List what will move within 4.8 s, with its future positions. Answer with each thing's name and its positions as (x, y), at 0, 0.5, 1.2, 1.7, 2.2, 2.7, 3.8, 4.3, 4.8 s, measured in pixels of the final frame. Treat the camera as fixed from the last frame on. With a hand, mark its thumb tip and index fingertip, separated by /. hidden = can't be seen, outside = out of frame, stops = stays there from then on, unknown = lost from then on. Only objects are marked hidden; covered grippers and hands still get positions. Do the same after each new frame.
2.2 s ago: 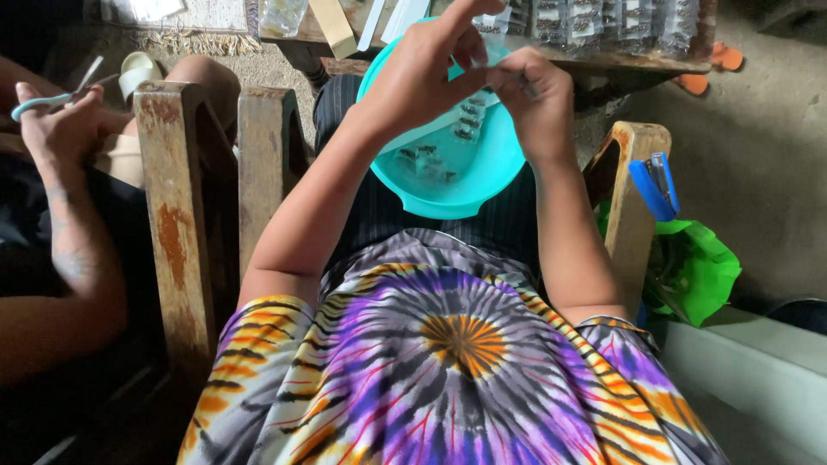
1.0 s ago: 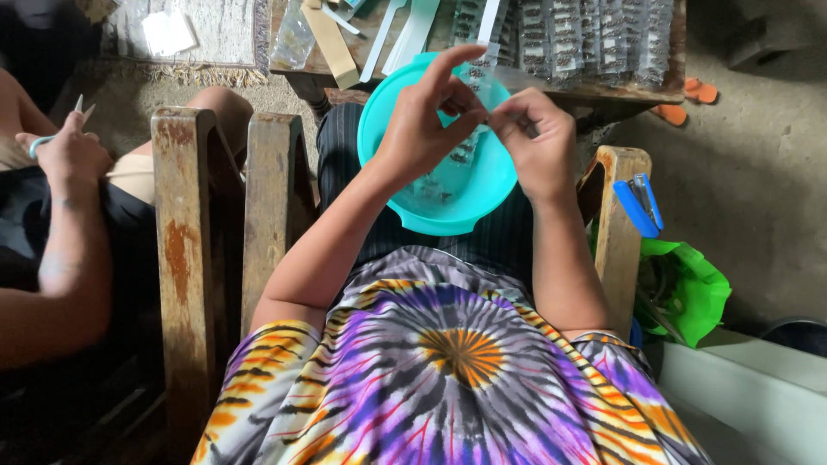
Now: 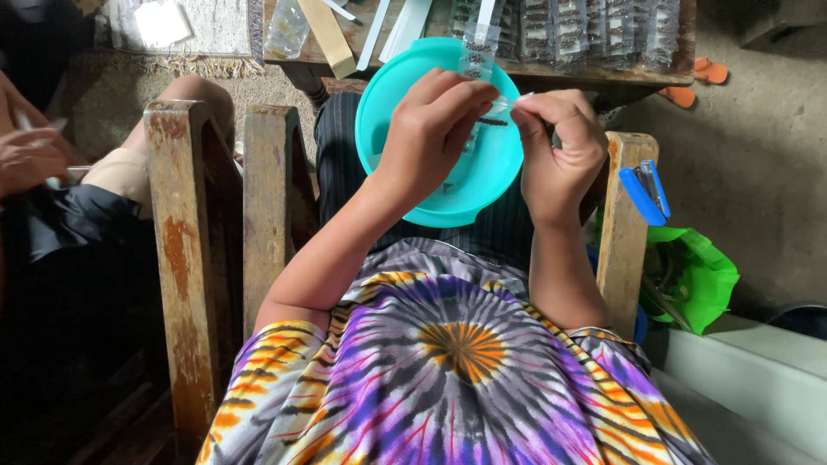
paper strip with stapled peppercorn packets: (477, 68) (477, 68) (477, 68) (477, 68) (477, 68) (477, 68) (477, 68) (469, 83) (570, 92)
small clear peppercorn packet: (494, 115) (491, 129) (504, 117) (482, 119) (455, 114) (468, 136) (508, 147) (557, 150) (588, 80)
left hand: (481, 99)/(491, 94) (485, 99)/(488, 110) (495, 109)/(500, 95) (471, 109)/(475, 110) (440, 105)/(448, 104) (457, 122)/(462, 121) (501, 137)/(505, 129) (459, 33)/(486, 21) (555, 94)/(592, 60)
right hand: (516, 106)/(517, 103) (524, 111)/(533, 113) (518, 112)/(521, 95) (581, 127)/(566, 146) (510, 216)/(539, 185) (509, 146)/(511, 122) (516, 140)/(518, 142) (575, 144)/(573, 145) (609, 68)/(608, 73)

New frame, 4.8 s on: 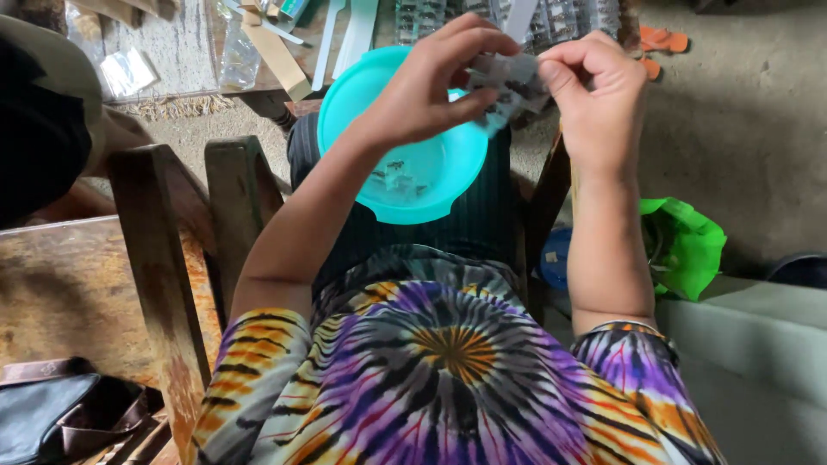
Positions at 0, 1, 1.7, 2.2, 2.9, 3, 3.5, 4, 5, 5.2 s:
blue stapler: (597, 165) (597, 165) (597, 165) (597, 165) (597, 165) (593, 151) (604, 116) hidden (466, 103) (478, 103)
paper strip with stapled peppercorn packets: (501, 88) (486, 127) (479, 113) (456, 106) (442, 89) (444, 89) (446, 92) (457, 99) (468, 92) (466, 92)
small clear peppercorn packet: (523, 72) (497, 102) (490, 93) (465, 90) (454, 72) (455, 71) (457, 75) hidden hidden hidden
left hand: (491, 91)/(517, 54) (472, 114)/(517, 60) (483, 68)/(477, 71) (458, 57)/(451, 64) (435, 41)/(423, 56) (435, 40)/(425, 56) (434, 50)/(431, 59) (452, 70)/(457, 68) (458, 80)/(467, 79) (464, 89)/(473, 75)
right hand: (541, 59)/(540, 63) (502, 74)/(511, 81) (486, 64)/(499, 71) (469, 59)/(484, 70) (584, 142)/(624, 120) (581, 154)/(612, 151) (609, 120)/(619, 95) (481, 128)/(512, 54) (465, 128)/(497, 80) (465, 126)/(500, 82)

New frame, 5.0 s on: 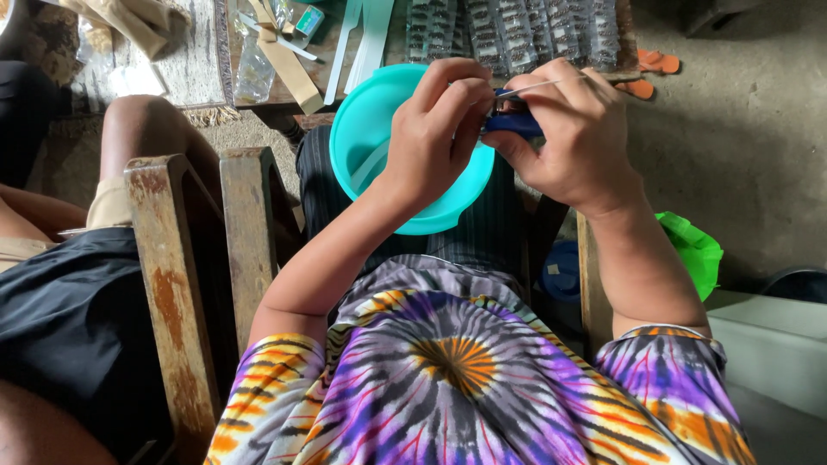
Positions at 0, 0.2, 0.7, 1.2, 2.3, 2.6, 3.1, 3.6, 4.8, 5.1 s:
blue stapler: (514, 119) (525, 120) (564, 133) (605, 127) (607, 173) stops
paper strip with stapled peppercorn packets: (488, 108) hidden hidden (439, 126) (376, 160) (388, 162) (433, 171) (432, 174) (409, 179) (388, 203)
left hand: (479, 97)/(487, 96) (485, 105)/(494, 93) (522, 158)/(523, 89) (452, 158)/(444, 97) (402, 101)/(426, 59) (400, 87)/(448, 62) (430, 128)/(466, 97) (460, 182)/(457, 91) (466, 202)/(457, 135) (459, 200)/(450, 117)
right hand: (485, 142)/(514, 98) (485, 140)/(517, 100) (520, 135)/(543, 95) (586, 128)/(617, 113) (460, 208)/(468, 169) (453, 208)/(465, 160) (470, 192)/(498, 144) (483, 223)/(502, 134) (503, 202)/(502, 138) (482, 173)/(488, 151)

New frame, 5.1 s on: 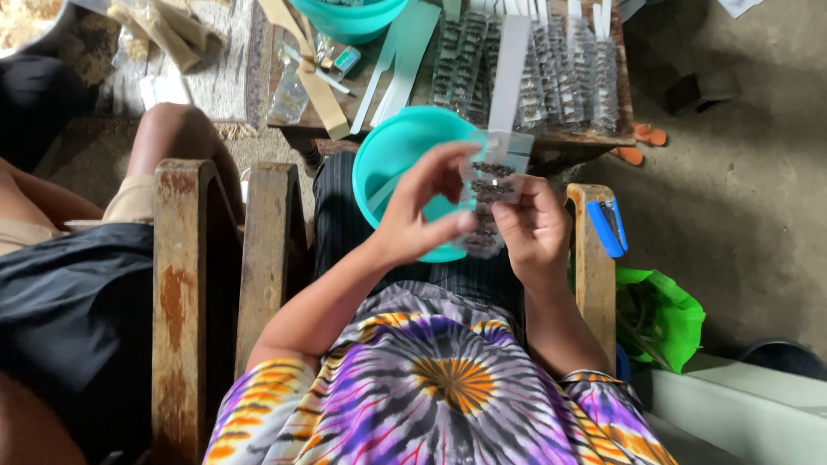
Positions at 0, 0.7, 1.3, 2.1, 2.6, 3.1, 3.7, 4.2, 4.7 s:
paper strip with stapled peppercorn packets: (492, 181) (543, 241) (511, 183) (520, 61) (528, 85) stops
long white paper strip: (385, 192) (385, 192) (385, 192) (385, 192) (385, 192) (407, 169) (436, 159) (503, 82) (530, 94)
left hand: (481, 224)/(478, 150) (518, 265)/(517, 251) (491, 234)/(500, 185) (353, 178)/(352, 158) (347, 169)/(353, 156) (367, 183)/(376, 176) (386, 180)/(394, 170) (416, 247)/(421, 222) (417, 231)/(425, 229)
right hand: (497, 205)/(504, 186) (600, 223)/(606, 223) (492, 230)/(495, 206) (509, 68)/(523, 48) (525, 130)/(519, 123) (418, 181)/(406, 175) (427, 140)/(420, 144) (615, 101)/(616, 89) unknown

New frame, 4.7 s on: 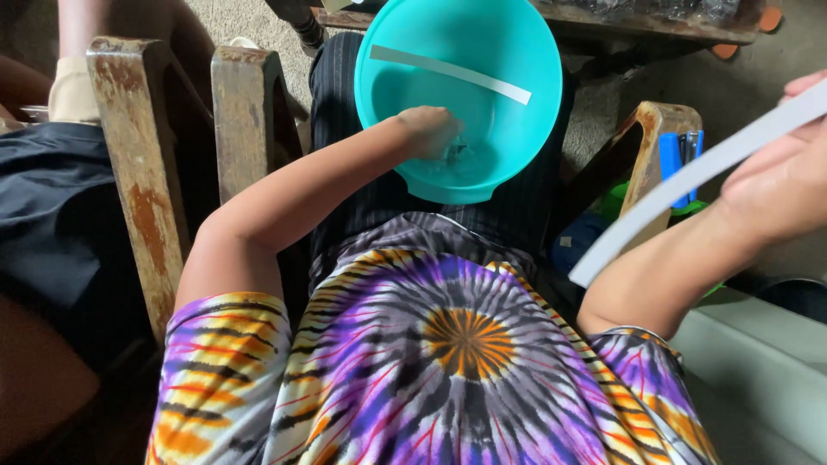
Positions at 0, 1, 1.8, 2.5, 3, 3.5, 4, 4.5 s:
long white paper strip: (691, 47) (703, 120) (588, 115) (574, 134) (665, 130) (751, 107) (716, 42) (739, 55)
small clear peppercorn packet: hidden hidden (514, 118) (521, 119) (531, 221) (520, 241) (543, 225) (560, 233)
left hand: (440, 144)/(449, 140) (468, 75)/(488, 66) (517, 92)/(523, 30) (528, 122)/(536, 67) (531, 205)/(530, 203) (538, 250)/(540, 255) (522, 211)/(530, 218) (546, 219)/(542, 219)

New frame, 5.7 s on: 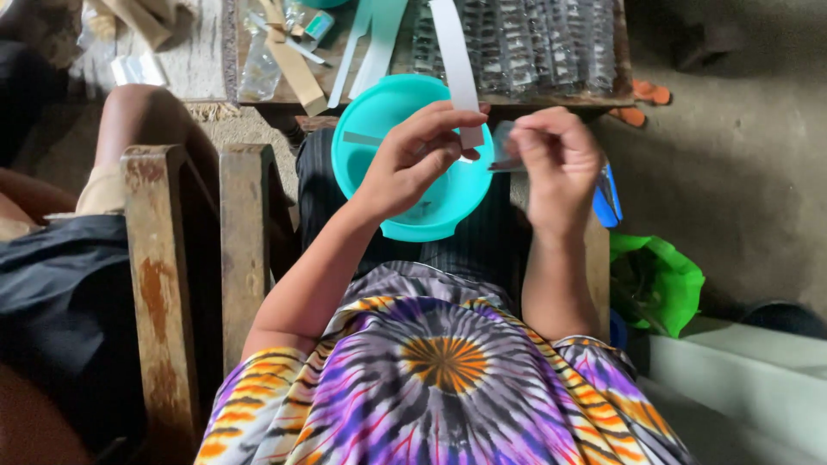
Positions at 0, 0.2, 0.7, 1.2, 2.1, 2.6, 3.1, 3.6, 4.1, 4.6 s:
long white paper strip: (456, 58) (452, 81) (452, 85) (427, 91) (410, 131) (387, 137) (378, 124) (378, 115) stops
small clear peppercorn packet: (509, 147) (517, 149) (520, 158) (525, 162) (543, 176) (535, 181) (509, 186) (475, 188) (457, 183) (458, 196)
left hand: (458, 148)/(480, 121) (451, 139)/(473, 120) (452, 149)/(451, 97) (435, 149)/(424, 97) (404, 184)/(406, 145) (380, 212)/(387, 191) (380, 210)/(383, 189) (436, 190)/(424, 167) (460, 177)/(439, 171) (461, 182)/(464, 173)
right hand: (519, 127)/(519, 126) (538, 126)/(540, 122) (541, 133)/(546, 130) (546, 143)/(548, 140) (559, 158)/(559, 153) (548, 165)/(550, 159) (521, 169)/(521, 164) (480, 162)/(480, 159) (473, 162)/(501, 161) (472, 183)/(481, 170)

